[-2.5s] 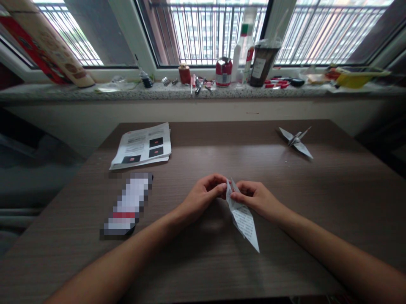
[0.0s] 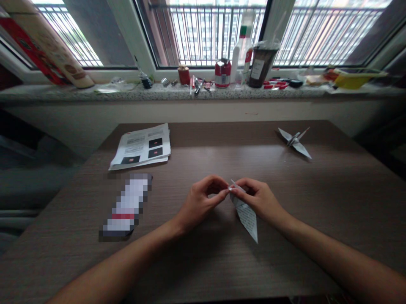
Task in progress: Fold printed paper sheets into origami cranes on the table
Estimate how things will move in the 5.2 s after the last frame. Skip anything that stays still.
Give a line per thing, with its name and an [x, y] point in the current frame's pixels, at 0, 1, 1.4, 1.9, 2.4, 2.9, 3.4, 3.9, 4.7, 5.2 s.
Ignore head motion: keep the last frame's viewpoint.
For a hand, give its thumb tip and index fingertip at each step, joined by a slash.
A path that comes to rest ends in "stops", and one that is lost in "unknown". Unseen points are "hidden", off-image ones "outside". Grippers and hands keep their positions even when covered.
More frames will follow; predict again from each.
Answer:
printed paper origami crane: [244, 213] [239, 206] [235, 207] [235, 201] [235, 198] [232, 193] [232, 194] [232, 193] [229, 184] [230, 186]
left hand: [230, 192]/[229, 190] [227, 184]/[225, 184] [226, 183]/[225, 187] [222, 178]/[223, 184] [223, 180]/[223, 183] [230, 189]/[227, 194] [230, 188]/[226, 195] [229, 189]/[227, 194] [227, 186]/[223, 187] [224, 186]/[228, 179]

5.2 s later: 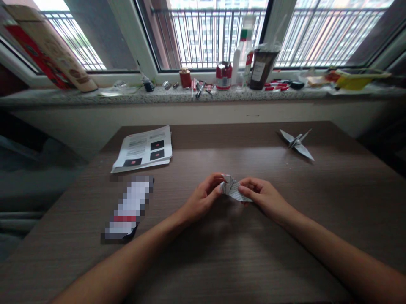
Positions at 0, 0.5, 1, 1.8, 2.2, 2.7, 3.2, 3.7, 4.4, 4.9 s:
printed paper origami crane: [232, 188] [230, 187] [231, 186] [232, 184] [232, 184] [232, 184] [242, 199] [271, 165] [285, 144] [282, 145]
left hand: [226, 188]/[230, 181] [224, 184]/[223, 183] [221, 183]/[220, 182] [218, 179]/[219, 179] [219, 179]/[219, 179] [218, 177]/[219, 178] [232, 183]/[233, 184] [232, 179]/[235, 174] [232, 185]/[237, 177] [230, 189]/[236, 179]
right hand: [238, 189]/[235, 190] [239, 187]/[239, 189] [241, 184]/[242, 189] [245, 179]/[247, 186] [247, 178]/[249, 186] [248, 177]/[248, 183] [250, 194]/[242, 191] [280, 161]/[280, 163] [290, 145]/[289, 147] [295, 152]/[296, 155]

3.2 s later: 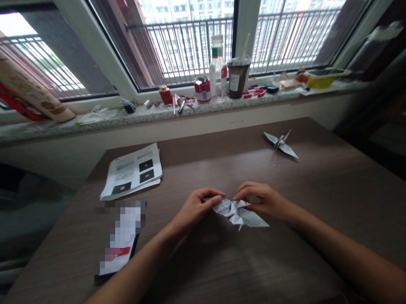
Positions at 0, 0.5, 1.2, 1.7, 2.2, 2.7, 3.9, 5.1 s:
printed paper origami crane: [235, 212] [259, 172] [271, 147] [267, 148] stops
left hand: [223, 198]/[225, 198] [224, 192]/[227, 186] [225, 197]/[229, 188] [224, 201]/[228, 190] [223, 205]/[227, 194] [220, 206]/[225, 197] [155, 183]/[154, 176] [146, 175]/[147, 178]
right hand: [242, 207]/[234, 204] [266, 167]/[268, 168] [274, 148]/[275, 150] [280, 156]/[281, 157] [244, 196]/[235, 189] [244, 198]/[235, 192] stops

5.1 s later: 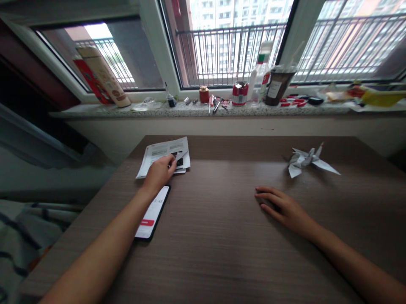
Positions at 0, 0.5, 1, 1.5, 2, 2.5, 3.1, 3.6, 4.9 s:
printed paper sheet: [165, 157] [165, 157] [191, 172] [240, 194] [244, 207] [244, 206] [244, 204] stops
left hand: [176, 162]/[176, 164] [175, 160]/[176, 162] [200, 181]/[200, 183] [233, 221]/[237, 222] [236, 212]/[239, 195] [237, 209]/[231, 182] [243, 246]/[244, 201] [238, 240]/[241, 198] [236, 234]/[244, 205]
right hand: [264, 206]/[255, 199] [264, 206]/[255, 199] [264, 205]/[256, 198] [267, 201]/[259, 193] [247, 214]/[239, 193] [252, 209]/[245, 188] [252, 210]/[247, 188] [260, 238]/[245, 210] [261, 241]/[245, 214]

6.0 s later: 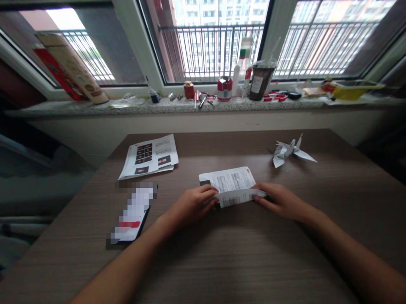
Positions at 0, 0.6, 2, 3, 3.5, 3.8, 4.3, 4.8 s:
printed paper sheet: [230, 188] [231, 191] [233, 199] stops
left hand: [215, 201]/[220, 199] [214, 190]/[215, 187] [215, 196]/[215, 184] [212, 191]/[213, 186] stops
right hand: [256, 199]/[251, 196] [250, 189]/[249, 184] [248, 193]/[244, 182] [249, 189]/[245, 185] [249, 188]/[248, 185] stops

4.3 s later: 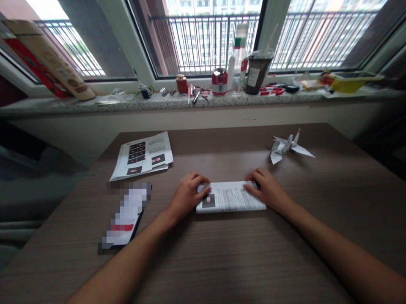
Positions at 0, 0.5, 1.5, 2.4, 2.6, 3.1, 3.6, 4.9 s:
left hand: [209, 188]/[210, 186] [209, 188]/[210, 186] [209, 189]/[209, 186] [209, 191]/[212, 182] [208, 189]/[212, 181] [206, 191]/[212, 183] [205, 184]/[211, 179] [213, 196]/[218, 190]

